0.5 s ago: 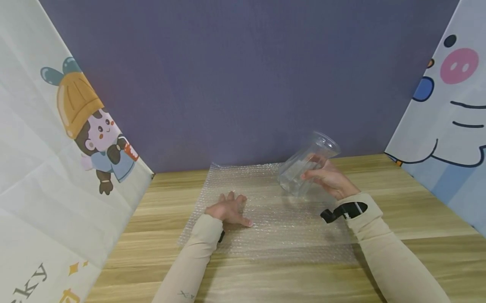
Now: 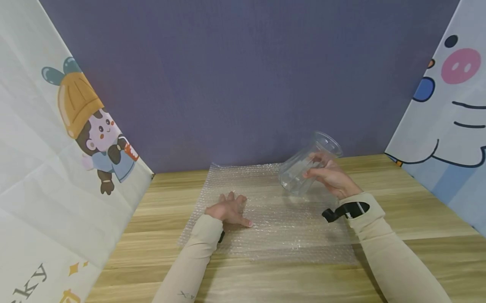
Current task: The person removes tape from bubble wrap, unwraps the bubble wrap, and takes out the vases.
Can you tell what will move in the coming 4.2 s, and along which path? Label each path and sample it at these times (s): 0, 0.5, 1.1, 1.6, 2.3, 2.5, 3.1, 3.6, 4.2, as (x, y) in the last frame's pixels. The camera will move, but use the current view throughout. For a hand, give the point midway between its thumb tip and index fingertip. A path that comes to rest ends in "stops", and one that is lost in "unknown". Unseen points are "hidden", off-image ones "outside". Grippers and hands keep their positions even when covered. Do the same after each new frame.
clear glass vase: (308, 165) (311, 164) (314, 164) (316, 162) (322, 161) (325, 160) (332, 159) (336, 160) (339, 161)
right hand: (310, 166) (313, 165) (315, 162) (320, 158) (327, 156) (329, 156) (334, 155) (341, 157) (344, 157)

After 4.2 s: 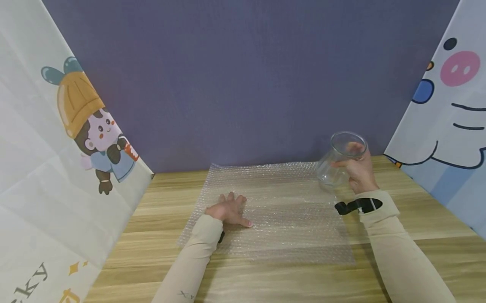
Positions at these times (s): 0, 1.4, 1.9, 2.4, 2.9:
clear glass vase: (340, 162) (352, 164) stops
right hand: (345, 158) (358, 160) (360, 162) (360, 160) (358, 155)

